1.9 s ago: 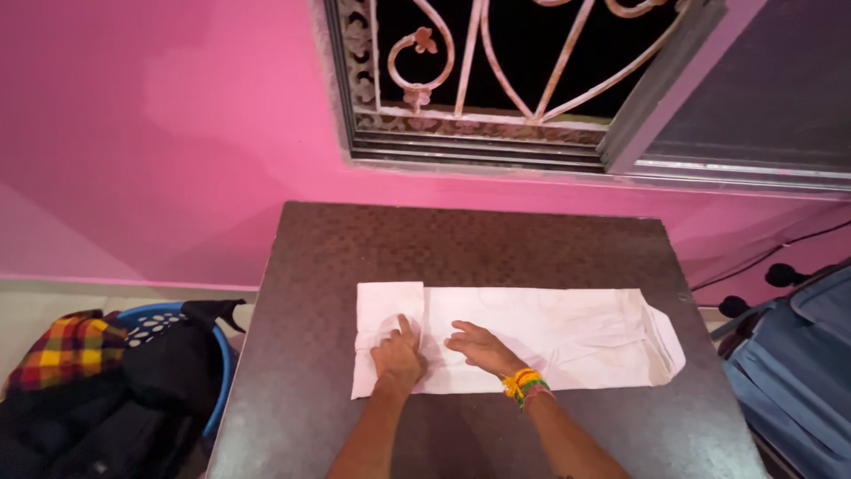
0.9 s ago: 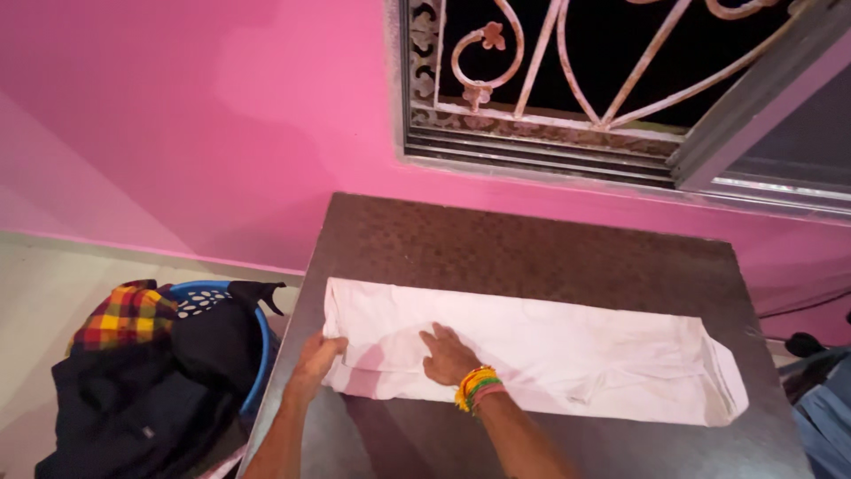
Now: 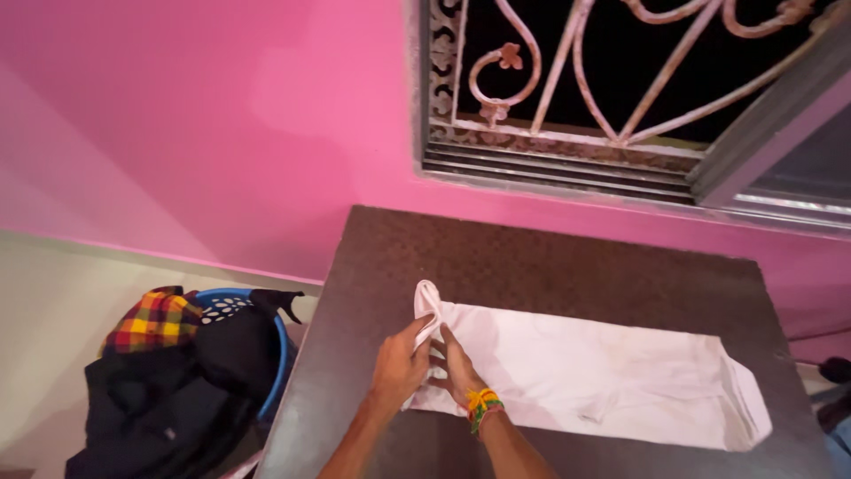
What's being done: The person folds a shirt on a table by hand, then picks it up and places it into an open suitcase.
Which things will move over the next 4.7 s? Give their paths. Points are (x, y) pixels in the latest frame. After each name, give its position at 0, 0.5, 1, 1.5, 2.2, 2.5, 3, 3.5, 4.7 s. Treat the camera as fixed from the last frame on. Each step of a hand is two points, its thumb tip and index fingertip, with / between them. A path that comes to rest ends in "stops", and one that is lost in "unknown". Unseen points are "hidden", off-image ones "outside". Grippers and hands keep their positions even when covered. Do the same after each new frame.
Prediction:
pale pink collared shirt: (574, 375) (596, 370) (614, 368) (598, 372) (599, 372) (603, 369) (595, 369) (587, 367) (596, 371)
left hand: (425, 339)/(430, 316) (544, 379)/(537, 345) (497, 330)/(507, 306) (476, 374)/(483, 334) (505, 414)/(490, 356) (463, 401)/(475, 356) (452, 392)/(454, 349) (470, 385)/(460, 362) (473, 391)/(466, 346)
right hand: (445, 328)/(433, 332) (532, 323)/(527, 334) (559, 332)/(557, 323) (551, 364)/(548, 353) (553, 376)/(564, 356) (558, 361)/(566, 340) (548, 363)/(554, 347) (546, 373)/(562, 344) (559, 341)/(571, 319)

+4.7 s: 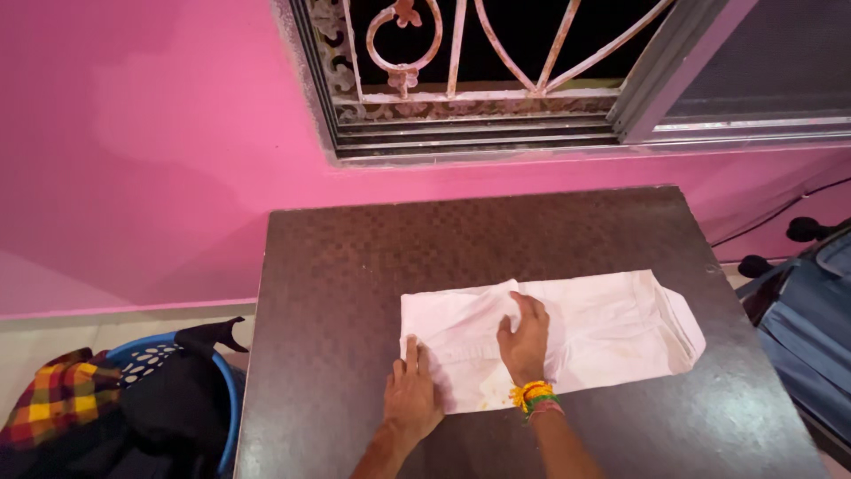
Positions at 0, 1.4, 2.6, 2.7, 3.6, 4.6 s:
pale pink collared shirt: (549, 341) (529, 331) (517, 325) (519, 325) (528, 333) (526, 324)
left hand: (433, 387)/(419, 343) (420, 329)/(412, 291) (419, 335)/(401, 297) (421, 335)/(401, 296) (423, 341)/(403, 303) (428, 329)/(405, 293)
right hand: (510, 318)/(518, 293) (433, 323)/(435, 292) (455, 311)/(479, 285) (458, 311)/(483, 284) (453, 315)/(475, 281) (476, 324)/(488, 292)

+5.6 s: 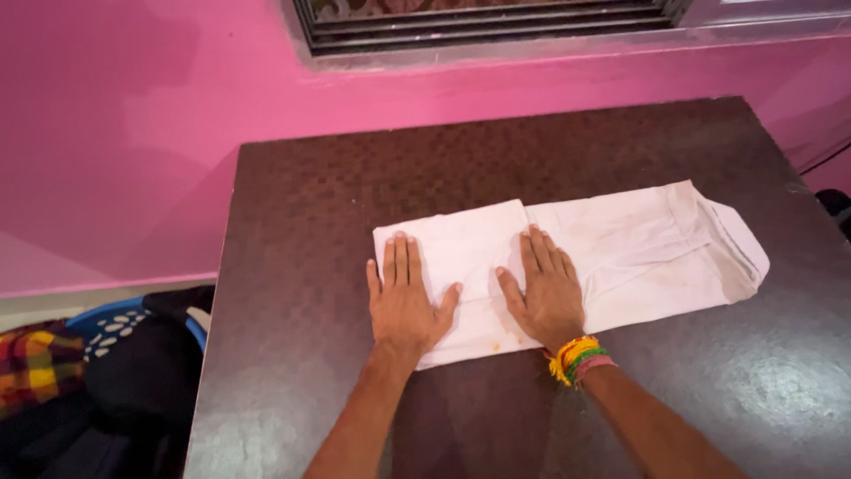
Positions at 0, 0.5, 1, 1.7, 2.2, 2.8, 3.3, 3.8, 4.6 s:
pale pink collared shirt: (566, 270) (563, 272) (564, 270) (571, 278) (568, 279) (563, 273) (553, 286) (538, 277) (519, 274)
left hand: (455, 290)/(413, 241) (460, 281)/(411, 229) (461, 283)/(437, 234) (463, 288)/(420, 236) (464, 291)/(435, 240) (409, 274)/(369, 242) (385, 274)/(359, 257) (371, 288)/(344, 300) (419, 254)/(419, 208)
right hand: (503, 273)/(527, 233) (507, 273)/(534, 233) (507, 270)/(533, 234) (505, 240)/(529, 201) (480, 286)/(498, 241) (506, 268)/(537, 229) (489, 278)/(511, 240) (471, 274)/(499, 236) (419, 290)/(436, 242)

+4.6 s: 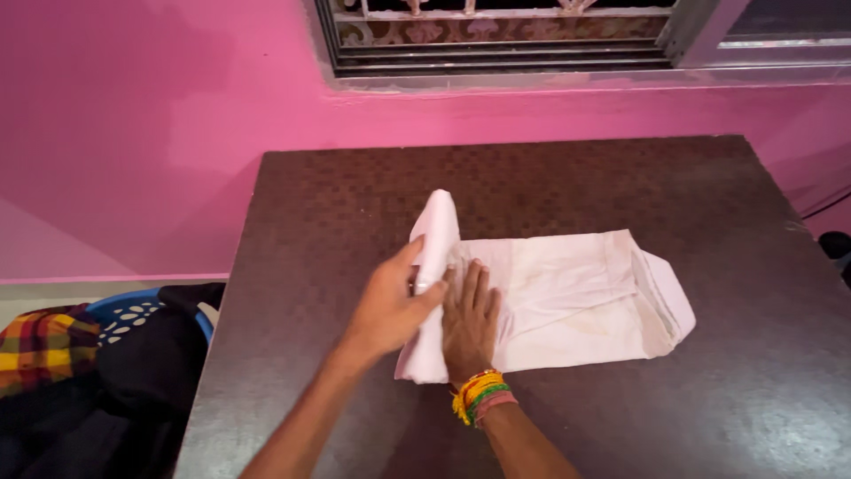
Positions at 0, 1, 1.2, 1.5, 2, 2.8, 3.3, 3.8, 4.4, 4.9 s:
pale pink collared shirt: (537, 303) (564, 299) (558, 300) (560, 299) (562, 304) (565, 300) (563, 301) (568, 302) (561, 306) (558, 309)
left hand: (445, 281)/(446, 237) (507, 285)/(494, 253) (504, 313)/(477, 265) (519, 322)/(492, 270) (515, 344)/(496, 259) (511, 352)/(508, 248) (502, 335)/(490, 256) (519, 326)/(475, 250) (491, 293)/(464, 247) (473, 304)/(437, 270)
right hand: (438, 316)/(456, 270) (546, 304)/(560, 274) (544, 305)/(561, 270) (549, 302)/(553, 273) (549, 303)/(552, 275) (557, 302)/(552, 275) (495, 259)/(494, 237) (487, 254)/(516, 223) (506, 308)/(530, 269) (509, 313)/(544, 276)

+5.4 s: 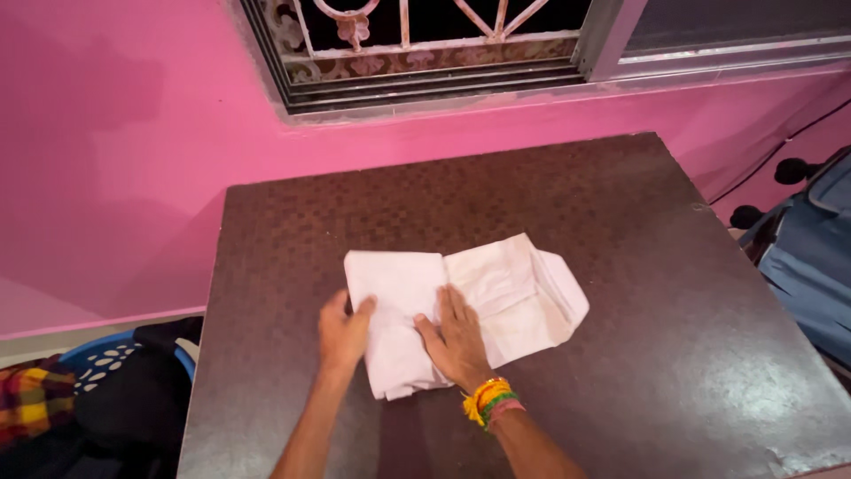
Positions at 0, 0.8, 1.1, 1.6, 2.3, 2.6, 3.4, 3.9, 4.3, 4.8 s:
pale pink collared shirt: (459, 314) (469, 289) (491, 299) (467, 295) (447, 286) (442, 291) (446, 296) (451, 300) (457, 294) (458, 294)
left hand: (372, 298)/(364, 295) (513, 248)/(471, 209) (498, 305)/(467, 264) (465, 310)/(455, 267) (462, 310)/(431, 268) (464, 313)/(431, 272) (450, 272)/(421, 241) (452, 282)/(427, 245) (469, 324)/(444, 284) (476, 332)/(442, 283)
right hand: (419, 320)/(446, 286) (537, 273)/(521, 280) (542, 300)/(545, 285) (489, 330)/(507, 280) (450, 280)/(460, 244) (446, 275)/(460, 238) (457, 271)/(464, 242) (472, 305)/(486, 272) (481, 302)/(495, 266) (454, 282)/(469, 246)

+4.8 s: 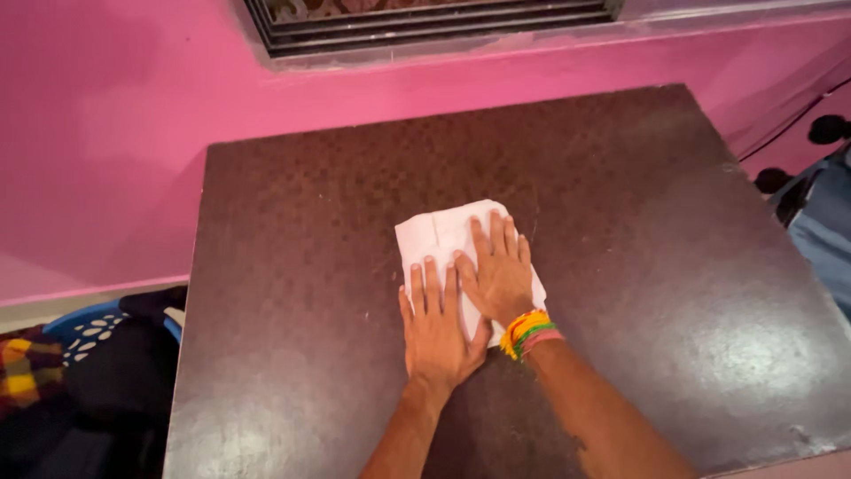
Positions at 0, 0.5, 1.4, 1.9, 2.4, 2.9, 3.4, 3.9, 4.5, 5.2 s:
pale pink collared shirt: (465, 274) (465, 277) (475, 262) (479, 299) (836, 189) outside outside outside outside outside
left hand: (485, 318)/(447, 262) (483, 319)/(437, 260) (458, 290)/(421, 249) (438, 281)/(408, 253) (626, 170)/(639, 129) outside outside unknown
right hand: (460, 259)/(478, 219) (486, 262)/(516, 229) (517, 261)/(538, 233) (528, 284)/(520, 269) outside unknown

